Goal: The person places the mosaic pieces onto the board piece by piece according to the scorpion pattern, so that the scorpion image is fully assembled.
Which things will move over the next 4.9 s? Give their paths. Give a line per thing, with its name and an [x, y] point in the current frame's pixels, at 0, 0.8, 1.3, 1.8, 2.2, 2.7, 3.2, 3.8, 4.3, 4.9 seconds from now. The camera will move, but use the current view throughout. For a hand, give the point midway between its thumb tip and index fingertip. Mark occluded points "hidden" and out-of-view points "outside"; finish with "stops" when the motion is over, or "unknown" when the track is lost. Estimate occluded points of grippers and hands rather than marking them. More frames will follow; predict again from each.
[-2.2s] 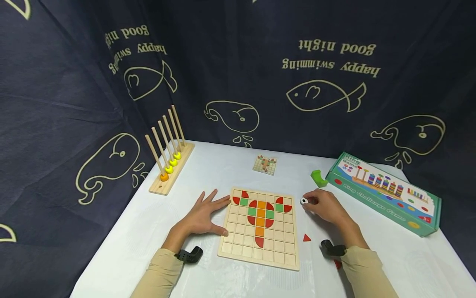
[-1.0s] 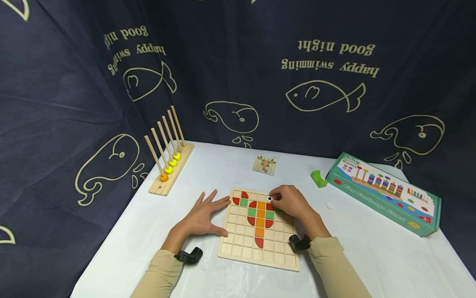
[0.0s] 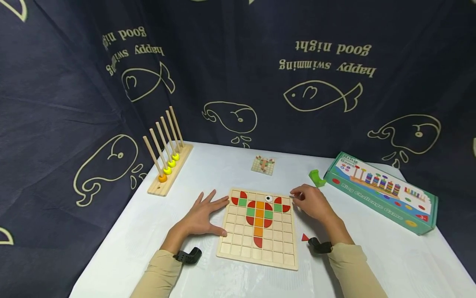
round white eye piece: [329, 204] [330, 204] [328, 202] [328, 204] [325, 205] [326, 202] [322, 201] [312, 200] [289, 195] [268, 193]
right hand: [293, 198] [330, 207] [330, 203] [334, 205] [325, 206] [331, 203] [322, 204] [312, 202] [288, 197] [266, 195]

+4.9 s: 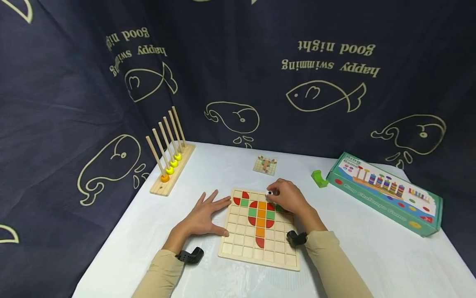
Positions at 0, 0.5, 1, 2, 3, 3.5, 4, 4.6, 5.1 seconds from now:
round white eye piece: [270, 193] [258, 193] [254, 196] stops
red triangle piece: [307, 239] [307, 239] [307, 239] [307, 239] [303, 237] [288, 236] [273, 241] [270, 244] [269, 245]
right hand: [268, 195] [256, 196] [253, 198] [285, 208] [303, 240] [288, 240] [272, 246] stops

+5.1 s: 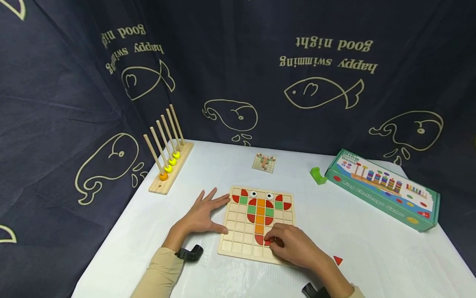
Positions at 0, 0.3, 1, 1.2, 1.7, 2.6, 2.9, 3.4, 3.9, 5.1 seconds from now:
red triangle piece: [338, 260] [338, 260] [338, 260] [338, 260] [338, 260] [338, 260] [338, 260] [338, 260] [335, 261] [308, 251]
right hand: [268, 245] [277, 243] [273, 246] [274, 246] [273, 247] [276, 246] [297, 246] [335, 263] [333, 265] [309, 258]

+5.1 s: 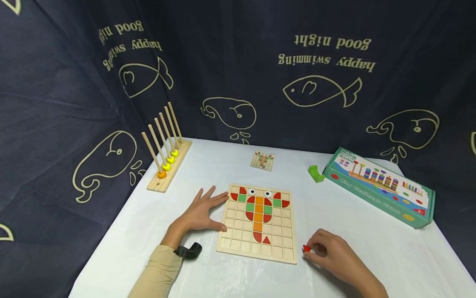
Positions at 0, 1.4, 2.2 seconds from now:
red triangle piece: [306, 248] [266, 248] [265, 248]
right hand: [307, 255] [269, 252] [268, 251]

